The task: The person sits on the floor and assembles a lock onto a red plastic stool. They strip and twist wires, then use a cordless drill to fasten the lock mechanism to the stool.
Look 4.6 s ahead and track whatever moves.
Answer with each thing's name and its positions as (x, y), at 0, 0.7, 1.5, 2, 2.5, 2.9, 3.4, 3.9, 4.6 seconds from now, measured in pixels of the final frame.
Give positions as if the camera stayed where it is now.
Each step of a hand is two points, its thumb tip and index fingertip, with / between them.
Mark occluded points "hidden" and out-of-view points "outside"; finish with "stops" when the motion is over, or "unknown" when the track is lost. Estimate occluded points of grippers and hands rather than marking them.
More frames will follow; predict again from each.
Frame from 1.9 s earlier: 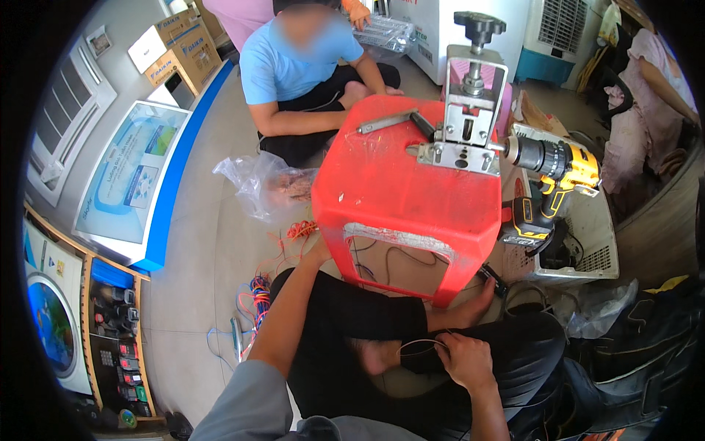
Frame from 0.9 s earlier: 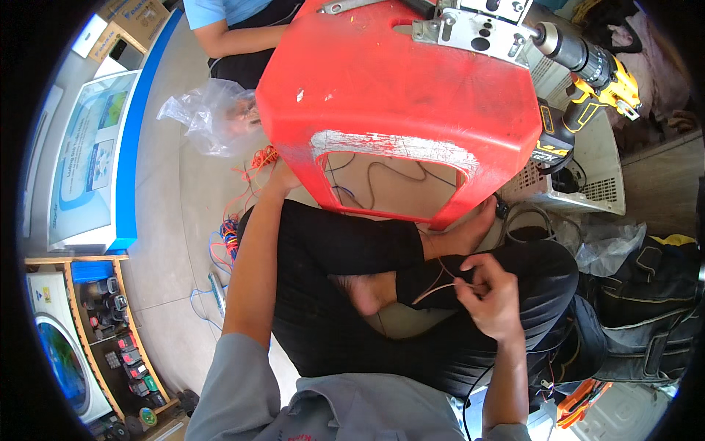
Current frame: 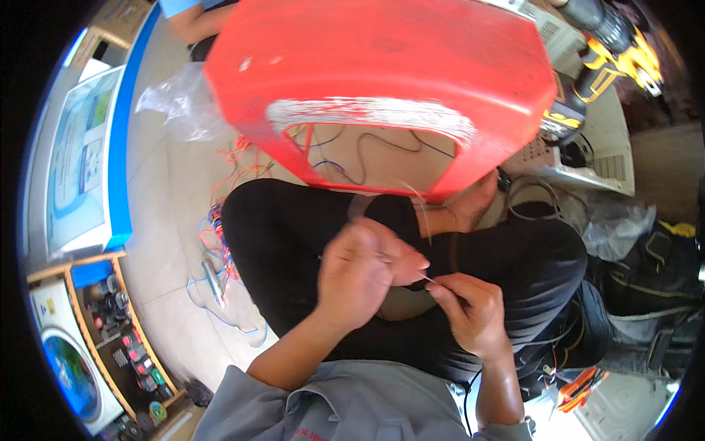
grey flat cable: (386, 142) (386, 142) (382, 131) (361, 244) (373, 280) (495, 273) (450, 251) (493, 248) (510, 194)
thin pale wire: (425, 276) (262, 309) hidden hidden hidden hidden hidden hidden hidden
left hand: (363, 235)/(395, 246) (294, 330)/(287, 270) (272, 246)/(250, 223) (336, 252)/(351, 242) (333, 216)/(359, 220) (429, 237)/(428, 266) (458, 275)/(449, 261) (502, 279)/(509, 255) (540, 112)/(518, 113)
right hand: (434, 289)/(436, 283) (284, 312)/(271, 297) (380, 143)/(377, 134) (365, 256)/(372, 250) (406, 301)/(412, 301) (452, 273)/(447, 246) (474, 254)/(479, 192) (505, 242)/(500, 241) outside/(492, 28)

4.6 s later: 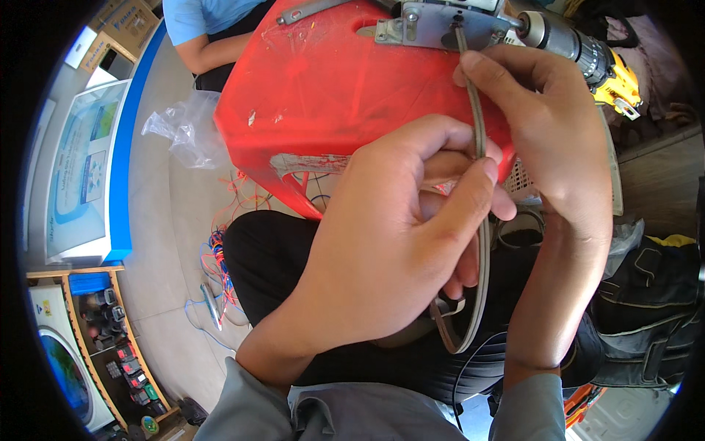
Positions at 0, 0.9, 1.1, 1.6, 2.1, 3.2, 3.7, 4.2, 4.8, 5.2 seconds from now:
grey flat cable: (485, 232) (476, 206) (463, 210) (447, 208) (401, 212) (450, 231) (399, 218) (398, 237) (378, 245) (374, 220)
yellow and black cordless drill: (600, 75) (600, 75) (600, 75) (600, 75) (600, 75) (575, 77) stops
left hand: (503, 164)/(489, 162) (476, 179)/(455, 158) (470, 169)/(447, 140) (426, 95)/(416, 84) (415, 152)/(381, 149) (429, 117)/(388, 136) (436, 52)/(402, 68) (435, 45)/(415, 65) (439, 39)/(407, 57) (427, 57)/(404, 77)
right hand: (466, 53)/(470, 78) (461, 48)/(472, 48) (448, 40)/(461, 40) (443, 35)/(457, 38) (456, 38)/(448, 41) (539, 70)/(569, 85) stops

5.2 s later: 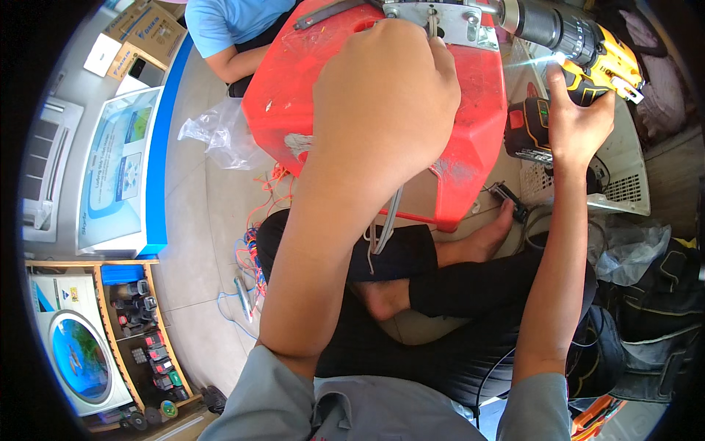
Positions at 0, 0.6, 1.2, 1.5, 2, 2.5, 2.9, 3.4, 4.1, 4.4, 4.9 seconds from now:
grey flat cable: (392, 215) (382, 223) (363, 227) (367, 212) (330, 242) (356, 235) (378, 254) (374, 244) (372, 253) (381, 250) (353, 220)
left hand: (431, 60)/(413, 81) (437, 35)/(414, 61) (431, 42)/(405, 65) (441, 41)/(413, 72) (410, 67)/(379, 109) (425, 67)/(392, 100) (435, 62)/(406, 89) (418, 55)/(407, 68) (408, 52)/(396, 66) (414, 49)/(403, 62) (412, 44)/(406, 66)

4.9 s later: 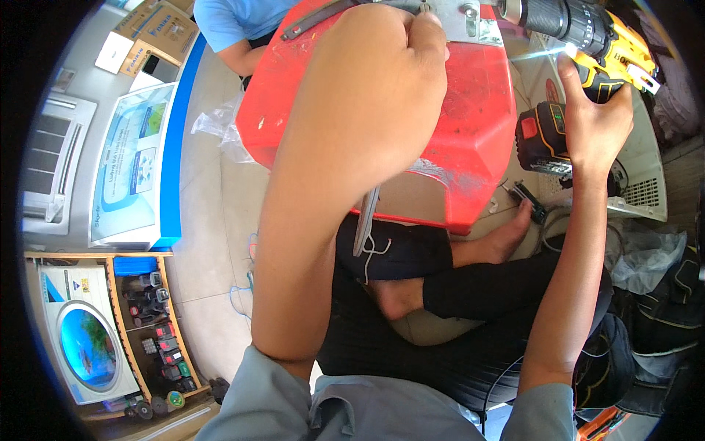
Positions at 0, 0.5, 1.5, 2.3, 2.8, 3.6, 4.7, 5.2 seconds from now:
grey flat cable: (366, 218) (370, 224) (375, 218) (426, 185) (361, 264) (377, 269) (521, 262) (540, 233)
yellow and black cordless drill: (598, 64) (600, 67) (599, 69) (596, 69) (596, 67) (598, 49) stops
left hand: (427, 34)/(421, 57) (424, 22)/(443, 53) (427, 15)/(448, 45) (462, 102)/(444, 143) (437, 232)/(449, 218) (437, 260)/(441, 236) (509, 292)/(527, 266) (513, 303)/(527, 272)
right hand: (560, 60)/(591, 71) (561, 64)/(589, 72) (562, 66)/(587, 79) (547, 77)/(594, 91) (555, 74)/(592, 87) (574, 115)/(616, 104) (612, 209)/(593, 207) (525, 78)/(538, 105)

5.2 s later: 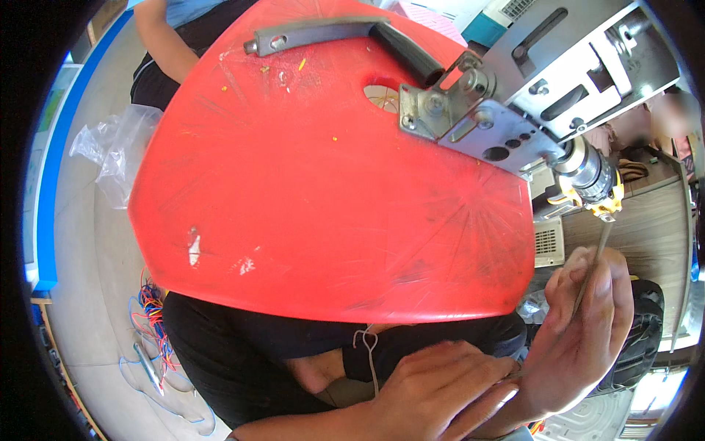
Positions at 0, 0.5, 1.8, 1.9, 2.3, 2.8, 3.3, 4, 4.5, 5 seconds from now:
grey flat cable: (540, 353) (499, 340) (456, 347) (463, 356) (460, 413) (446, 375) (463, 371) (529, 360) stops
red plastic stool: (336, 193) (336, 193) (336, 193) (336, 193) (327, 165) (338, 180) (333, 180) (348, 166) (325, 156) (380, 170)
metal wire-stripping machine: (551, 88) (551, 88) (551, 88) (551, 88) (551, 88) (551, 88) (551, 88) (551, 88) (465, 31) (511, 67)
left hand: (492, 387)/(503, 365) (454, 377)/(473, 363) (435, 362)/(442, 323) (401, 411)/(399, 364) (170, 96)/(194, 84) (170, 175)/(196, 149) (161, 184)/(186, 152) (174, 152)/(213, 148) (147, 188)/(187, 156) (142, 156)/(159, 135)
right hand: (585, 262)/(570, 268) (523, 197)/(507, 227) (513, 170)/(499, 182) (513, 170)/(501, 178) (498, 161)/(499, 173) (526, 169)/(519, 184) (530, 155)/(531, 153) (583, 233)/(573, 224) (457, 279)/(450, 234) (445, 330)/(475, 285)

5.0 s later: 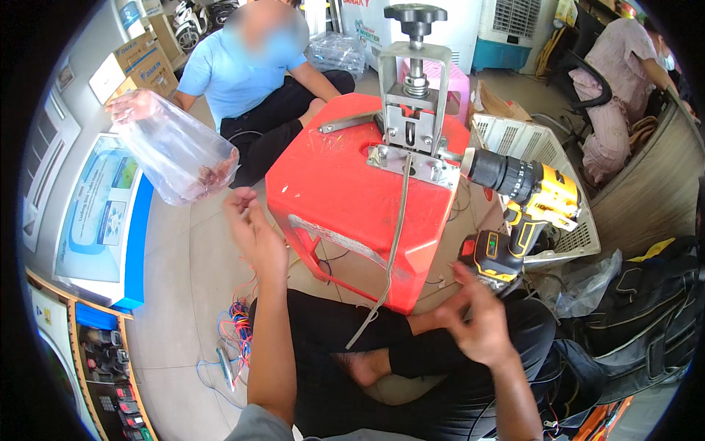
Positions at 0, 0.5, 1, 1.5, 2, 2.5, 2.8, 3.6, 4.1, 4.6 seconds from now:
grey flat cable: (391, 265) (394, 273) (380, 265) (388, 262) (383, 269) (375, 273) (375, 276) (375, 279) (369, 233) (349, 217)
red plastic stool: (363, 204) (363, 204) (363, 204) (363, 204) (363, 204) (363, 204) (363, 204) (363, 204) (377, 184) (375, 191)
metal wire-stripping machine: (413, 110) (413, 110) (413, 110) (413, 110) (413, 110) (413, 110) (413, 110) (413, 110) (423, 112) (431, 108)
left hand: (251, 199)/(257, 190) (401, 202)/(380, 207) (395, 186)/(374, 200) (409, 182)/(387, 192) (409, 169)/(390, 182) (410, 166)/(393, 177) (412, 165)/(392, 177) (411, 164)/(393, 175) (388, 195)/(385, 214) (363, 195)/(364, 196)
right hand: (451, 308)/(468, 268) (512, 240)/(524, 208) (503, 227)/(508, 206) (506, 224)/(507, 209) (505, 222)/(508, 209) (508, 225)/(509, 214) (507, 226)/(509, 204) (507, 223)/(506, 212) (505, 225)/(505, 217) (508, 220)/(507, 205)

